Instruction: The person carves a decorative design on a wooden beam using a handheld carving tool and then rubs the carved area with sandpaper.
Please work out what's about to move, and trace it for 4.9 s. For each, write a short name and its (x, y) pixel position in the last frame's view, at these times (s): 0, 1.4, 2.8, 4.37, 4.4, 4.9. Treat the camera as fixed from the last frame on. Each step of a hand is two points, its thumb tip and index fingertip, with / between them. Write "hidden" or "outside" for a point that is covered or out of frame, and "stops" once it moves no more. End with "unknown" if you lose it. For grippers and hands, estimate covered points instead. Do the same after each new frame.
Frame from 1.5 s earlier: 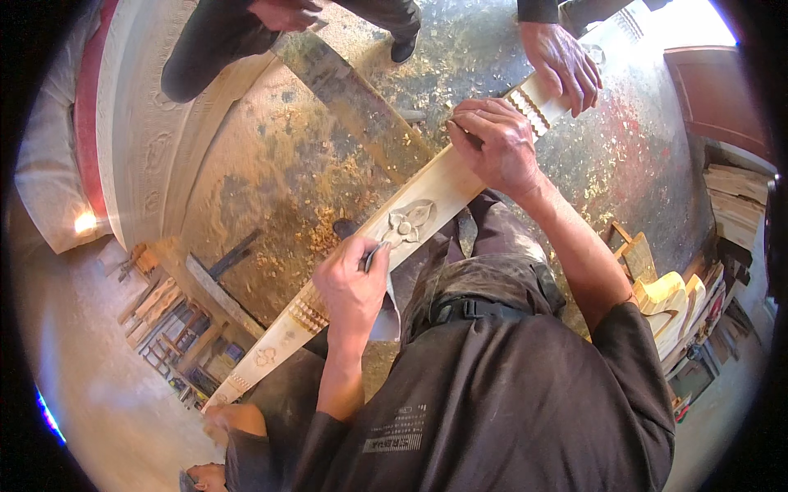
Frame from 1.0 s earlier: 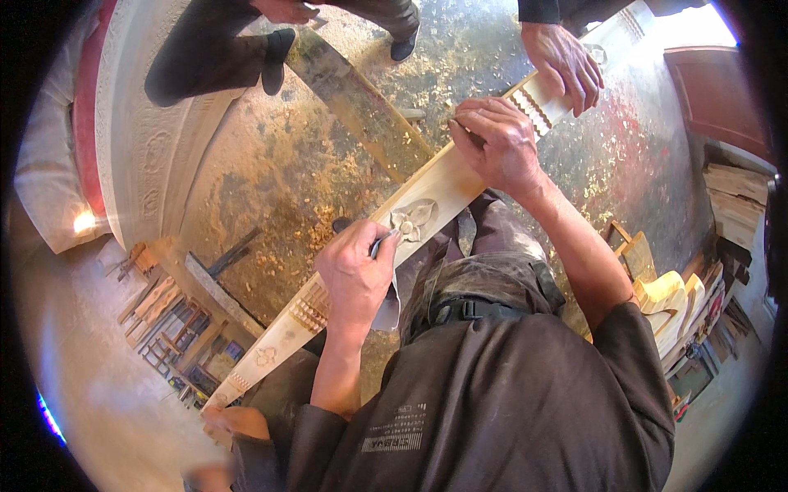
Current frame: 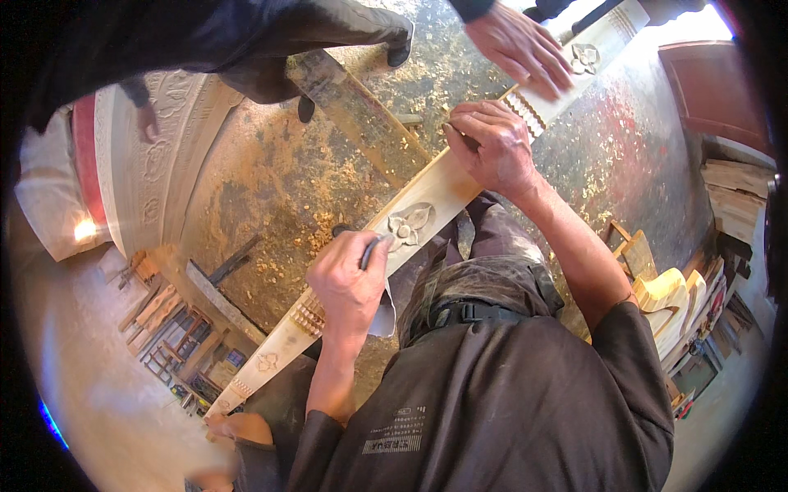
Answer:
folded gray sandpaper: (380, 292) (391, 250) (405, 237) (412, 238) (412, 237) (412, 249)
left hand: (384, 239)/(374, 240) (385, 256)/(397, 236) (396, 254)/(401, 229) (397, 258)/(405, 228) (397, 255)/(406, 224) (401, 268)/(396, 239)

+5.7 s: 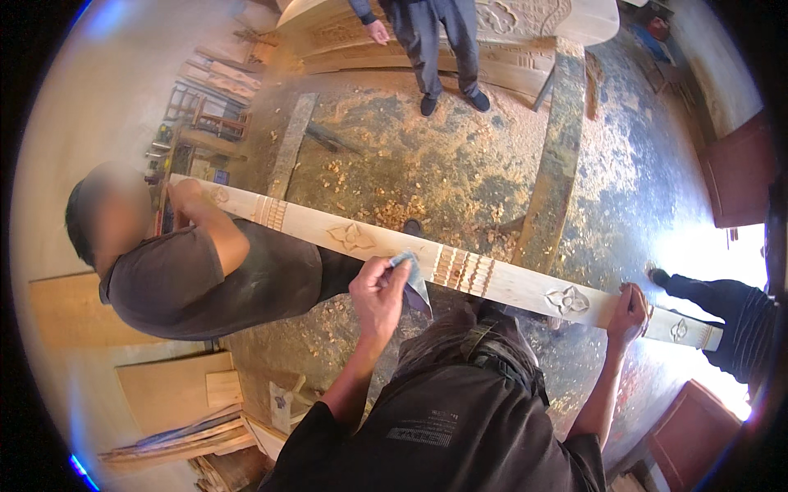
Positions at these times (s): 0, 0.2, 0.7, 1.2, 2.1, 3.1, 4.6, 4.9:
folded gray sandpaper: (411, 278) (404, 272) (399, 261) (397, 268) (389, 253) (377, 256) stops
left hand: (406, 262)/(402, 262) (391, 258)/(389, 258) (401, 267)/(395, 267) (389, 258)/(391, 259) (331, 221)/(331, 214) (322, 188)/(316, 195) stops
right hand: (629, 288)/(626, 285) (621, 286)/(622, 280) (425, 292)/(412, 261) (404, 283)/(405, 252) (410, 271)/(397, 248) (396, 271)/(376, 249) (397, 269)/(376, 245) (395, 269)/(374, 243)

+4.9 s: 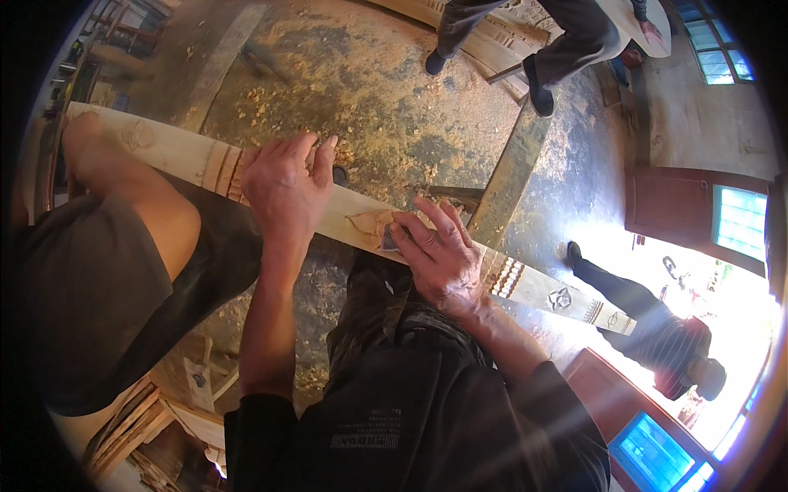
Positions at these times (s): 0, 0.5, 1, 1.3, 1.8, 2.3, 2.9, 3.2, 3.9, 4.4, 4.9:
folded gray sandpaper: (389, 237) (397, 248) (369, 238) (372, 243) (370, 241) (383, 238) (417, 248) (399, 250) (364, 235) (359, 225) (371, 236)
left hand: (331, 138)/(315, 144) (332, 138)/(316, 147) (331, 138)/(315, 145) (330, 139)/(314, 146) (332, 137)/(316, 143) (334, 139)/(317, 147) (329, 137)/(313, 147) (330, 139)/(315, 146) (329, 139)/(315, 145) (274, 145)/(274, 130) (270, 151)/(274, 132)
right hand: (414, 259)/(395, 226) (422, 266)/(402, 238) (398, 257)/(372, 228) (401, 255)/(376, 232) (395, 250)/(375, 228) (409, 258)/(392, 233) (436, 267)/(419, 238) (418, 271)/(397, 241) (386, 258)/(371, 230) (385, 247)/(371, 224) (387, 249)/(370, 229)

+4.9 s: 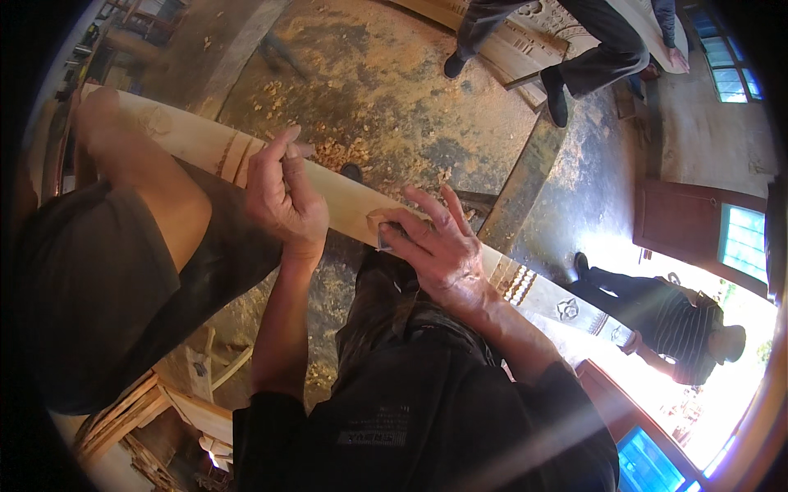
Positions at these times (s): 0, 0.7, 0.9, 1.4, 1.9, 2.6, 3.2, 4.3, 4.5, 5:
folded gray sandpaper: (387, 235) (365, 224) (390, 234) (394, 237) (391, 233) (420, 249) (408, 239) (435, 279) (424, 307) (431, 259)
right hand: (402, 249)/(386, 229) (391, 245)/(372, 219) (407, 256)/(394, 230) (412, 255)/(396, 229) (413, 254)/(395, 229) (437, 272)/(422, 242) (429, 265)/(412, 234) (455, 295)/(444, 269) (445, 320)/(431, 301) (448, 276)/(435, 246)

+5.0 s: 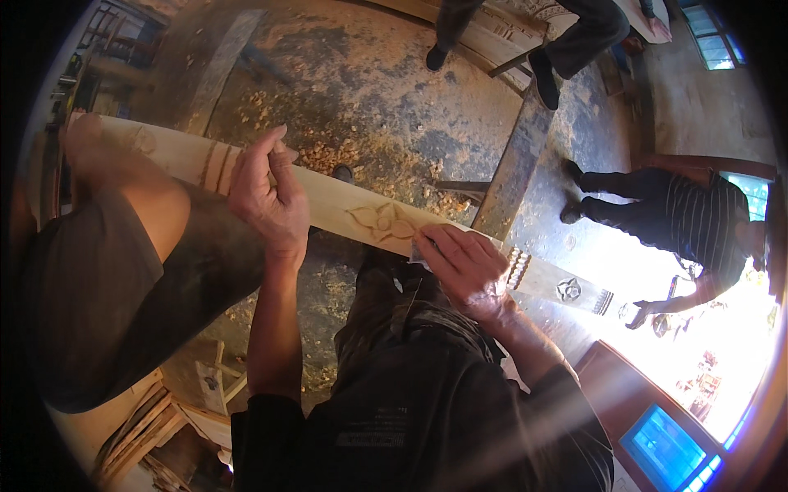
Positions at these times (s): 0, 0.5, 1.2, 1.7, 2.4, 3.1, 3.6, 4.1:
folded gray sandpaper: (420, 251) (426, 247) (422, 249) (413, 246) (417, 248) (458, 253) (417, 245) (398, 236)
right hand: (439, 266)/(423, 237) (443, 259)/(426, 237) (440, 265)/(419, 240) (439, 264)/(419, 239) (438, 260)/(415, 238) (463, 263)/(457, 245) (433, 258)/(410, 231) (423, 254)/(400, 226)

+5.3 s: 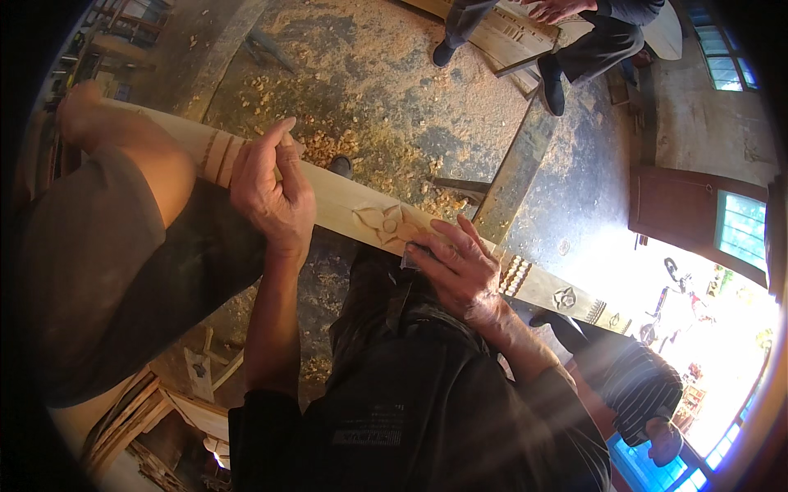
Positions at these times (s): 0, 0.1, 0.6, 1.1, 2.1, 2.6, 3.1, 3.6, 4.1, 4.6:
folded gray sandpaper: (411, 256) (412, 256) (411, 256) (417, 260) (419, 254) (424, 254) (409, 258) (400, 258) (403, 260) (393, 259)
right hand: (430, 269)/(413, 248) (430, 270)/(413, 248) (430, 266)/(415, 247) (439, 269)/(420, 250) (444, 257)/(418, 244) (441, 252)/(422, 244) (434, 260)/(413, 253) (427, 261)/(404, 246) (432, 261)/(406, 248) (421, 264)/(396, 250)

